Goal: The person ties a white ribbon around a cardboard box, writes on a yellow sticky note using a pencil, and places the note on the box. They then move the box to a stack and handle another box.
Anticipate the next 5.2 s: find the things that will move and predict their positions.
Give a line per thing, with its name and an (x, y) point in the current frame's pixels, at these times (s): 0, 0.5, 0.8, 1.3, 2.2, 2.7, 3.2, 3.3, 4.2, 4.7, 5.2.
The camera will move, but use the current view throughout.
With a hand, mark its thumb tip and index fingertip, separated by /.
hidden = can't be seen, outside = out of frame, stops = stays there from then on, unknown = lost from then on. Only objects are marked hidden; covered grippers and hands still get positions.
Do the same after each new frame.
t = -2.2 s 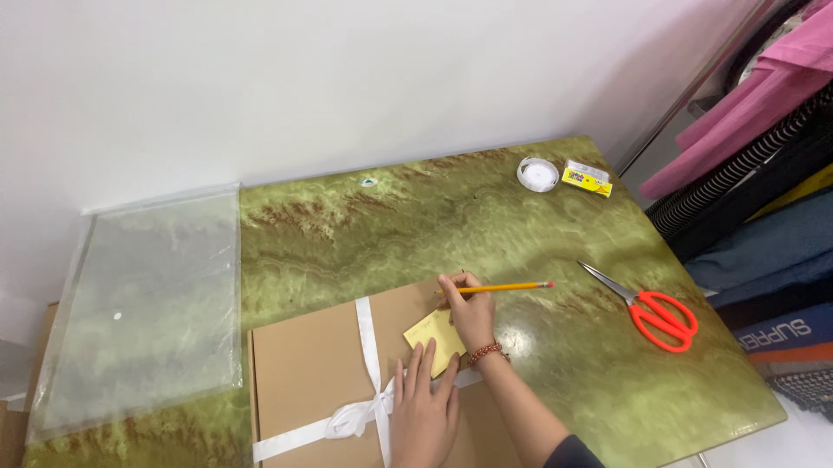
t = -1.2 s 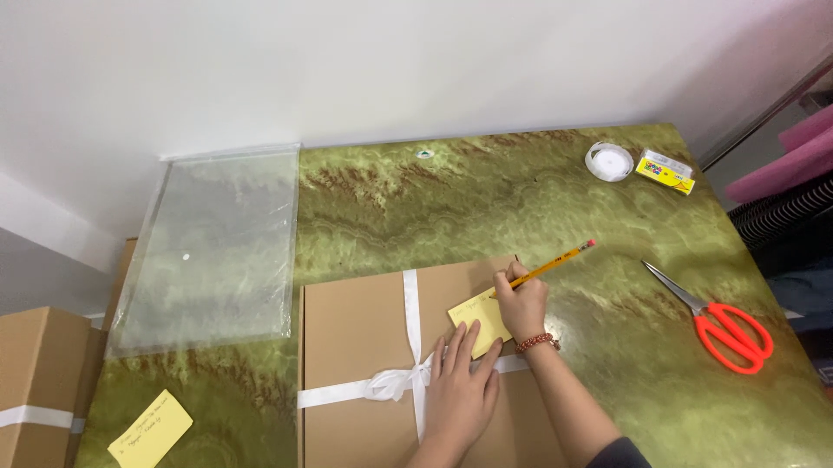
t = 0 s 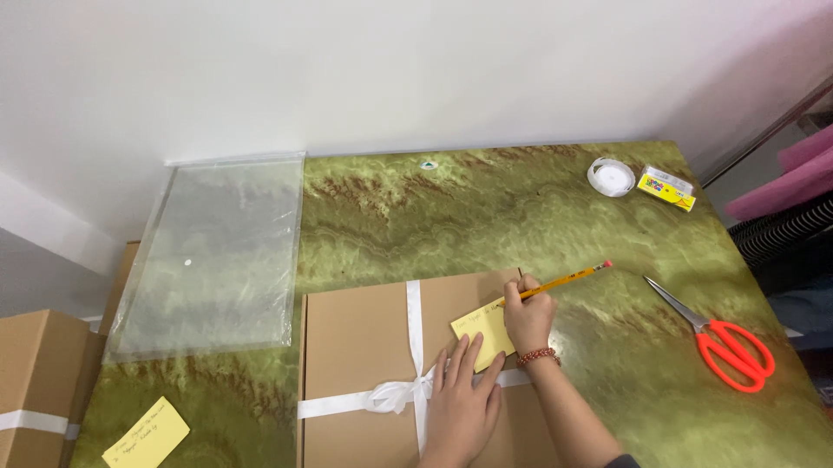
yellow pencil: (557, 283) (563, 282) (563, 281) (571, 284) (578, 293) (519, 298) (521, 296) (523, 295) (538, 293) stops
left hand: (494, 382)/(502, 355) (494, 382)/(502, 356) (494, 382)/(503, 355) (495, 382)/(502, 355) (493, 390)/(489, 364) (493, 389)/(485, 362) (491, 390)/(485, 364) (490, 390)/(486, 362) (494, 394)/(489, 358) stops
right hand: (514, 284)/(521, 305) (518, 286)/(525, 304) (520, 287)/(528, 304) (524, 286)/(531, 304) (527, 272)/(529, 300) (472, 301)/(487, 326) (477, 299)/(486, 324) (480, 296)/(491, 322) (485, 290)/(496, 316) (482, 292)/(498, 305) (477, 291)/(486, 307)

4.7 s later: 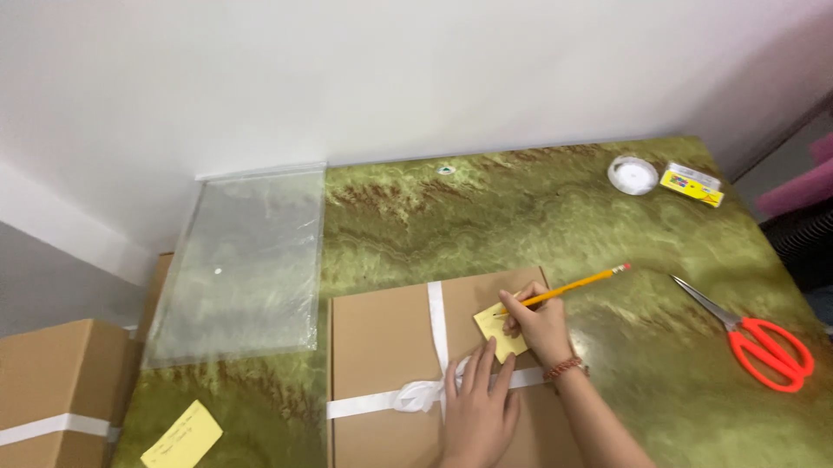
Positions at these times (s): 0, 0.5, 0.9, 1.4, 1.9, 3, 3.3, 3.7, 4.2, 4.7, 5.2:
yellow pencil: (564, 289) (561, 292) (559, 286) (548, 283) (546, 285) (550, 284) (549, 285) (555, 286) stops
right hand: (502, 292)/(519, 305) (497, 291)/(507, 306) (494, 293)/(509, 306) (504, 294)/(519, 315) (506, 298)/(515, 315) (510, 298)/(517, 314) (512, 296)/(517, 313) (513, 293)/(520, 313) stops

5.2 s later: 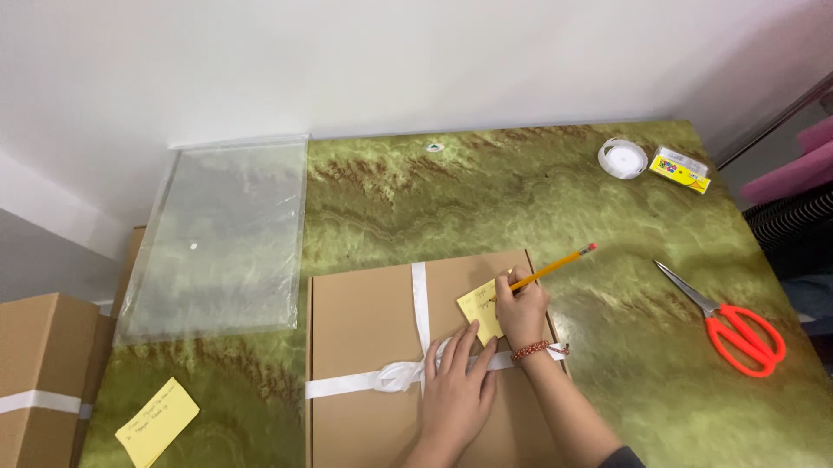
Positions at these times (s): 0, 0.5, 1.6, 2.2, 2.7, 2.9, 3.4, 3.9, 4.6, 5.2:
yellow pencil: (543, 272) (547, 269) (551, 260) (553, 263) (554, 260) (553, 261) (554, 258) (566, 259) (565, 260) (580, 268)
right hand: (504, 275)/(511, 295) (503, 267)/(513, 293) (508, 267)/(517, 290) (512, 267)/(522, 289) (515, 266)/(521, 287) (516, 268)/(523, 288) (517, 263)/(523, 285) (523, 261)/(529, 284) (524, 264)/(529, 285) (532, 264)/(542, 287)

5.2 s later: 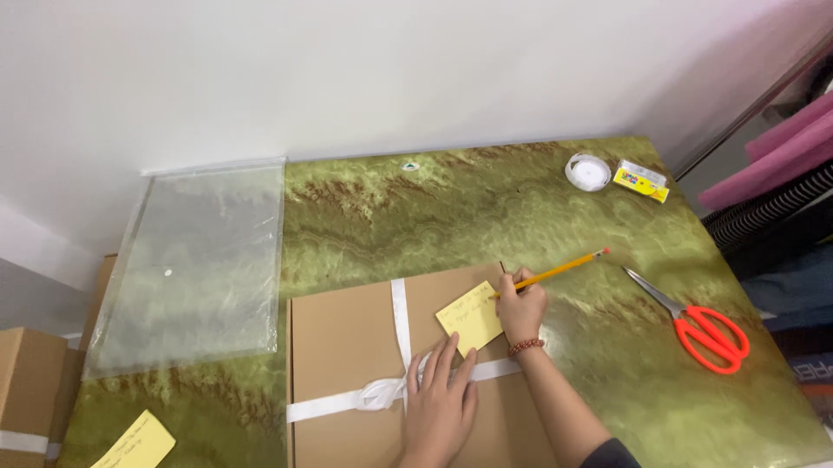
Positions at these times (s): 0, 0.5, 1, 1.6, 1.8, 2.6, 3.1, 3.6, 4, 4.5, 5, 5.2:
yellow pencil: (551, 273) (574, 287) (627, 292) (641, 256) (641, 259) (649, 260) stops
yellow sticky note pad: (470, 320) (487, 312) (484, 298) (612, 316) (615, 313) (614, 307) (609, 282) (608, 276) (617, 270) (637, 276) stops
handwritten yellow sticky note: hidden hidden hidden hidden hidden hidden hidden hidden (693, 273) (667, 275) (547, 314) (448, 337)
left hand: (472, 379)/(475, 351) (491, 349)/(475, 325) (500, 322)/(477, 280) (643, 332)/(601, 306) (647, 326)/(607, 302) (649, 307)/(638, 300) (647, 299)/(645, 284) (658, 291)/(658, 276) (682, 298)/(684, 301) (665, 298)/(679, 300) (537, 325)/(508, 291) (417, 330)/(413, 328)
right hand: (507, 272)/(517, 293) (547, 284)/(550, 304) (631, 303)/(629, 307) (648, 269)/(644, 257) (649, 271)/(647, 258) (646, 311)/(628, 307) (648, 292)/(646, 296) (652, 284)/(646, 289) (661, 274)/(650, 280) (692, 266)/(666, 264) (563, 291)/(554, 274) (470, 310)/(467, 296)

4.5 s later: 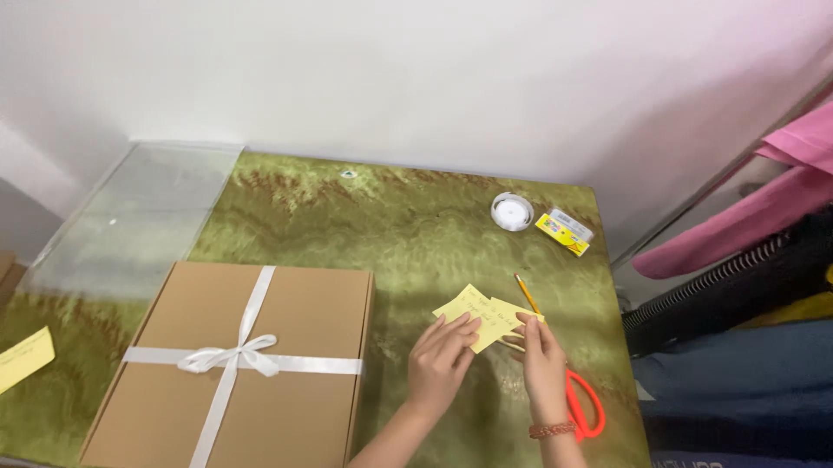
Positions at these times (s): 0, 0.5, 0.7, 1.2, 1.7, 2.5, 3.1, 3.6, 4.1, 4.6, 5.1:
handwritten yellow sticky note: (476, 319) (335, 326) (237, 325) (192, 308) (191, 328) (196, 329) (182, 328) (186, 327) (177, 328) outside outside
left hand: (467, 340)/(473, 344) (305, 329)/(290, 292) (206, 309)/(208, 307) (159, 301)/(163, 293) (156, 322)/(159, 312) (183, 327)/(192, 314) (157, 337)/(166, 311) (170, 344)/(173, 313) (152, 352)/(158, 320) (140, 351)/(122, 321) (190, 367)/(207, 345)
right hand: (528, 320)/(517, 315) (365, 309)/(367, 292) (265, 304)/(270, 291) (216, 287)/(216, 276) (221, 309)/(226, 301) (208, 308)/(213, 285) (199, 331)/(212, 305) (205, 337)/(218, 308) (203, 337)/(220, 315) (328, 347)/(373, 326) (352, 363)/(371, 375)

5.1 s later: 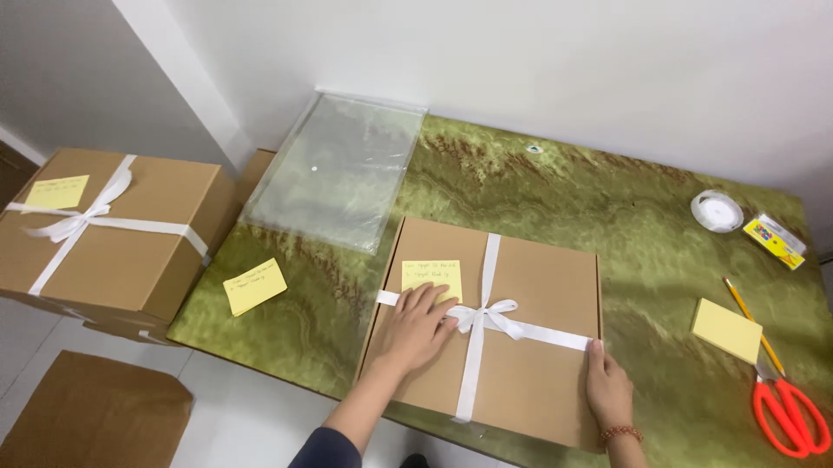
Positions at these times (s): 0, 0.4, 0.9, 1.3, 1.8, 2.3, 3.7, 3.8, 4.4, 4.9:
cardboard box with white ribbon: (482, 320) (479, 313) (409, 320) (215, 301) (38, 243) (69, 188) (111, 193) (108, 191) (116, 188) (116, 188)
left hand: (453, 318)/(455, 300) (374, 314)/(368, 316) (285, 365)/(284, 352) outside/(29, 373) outside outside outside outside outside (20, 301)/(67, 276)
right hand: (597, 341)/(591, 353) (593, 338)/(586, 354) (509, 321)/(518, 334) (336, 314)/(354, 328) (95, 254)/(174, 270) (104, 196)/(166, 221) (148, 236)/(158, 246) (143, 236)/(153, 244) (130, 269)/(159, 264) (201, 389)/(238, 353)

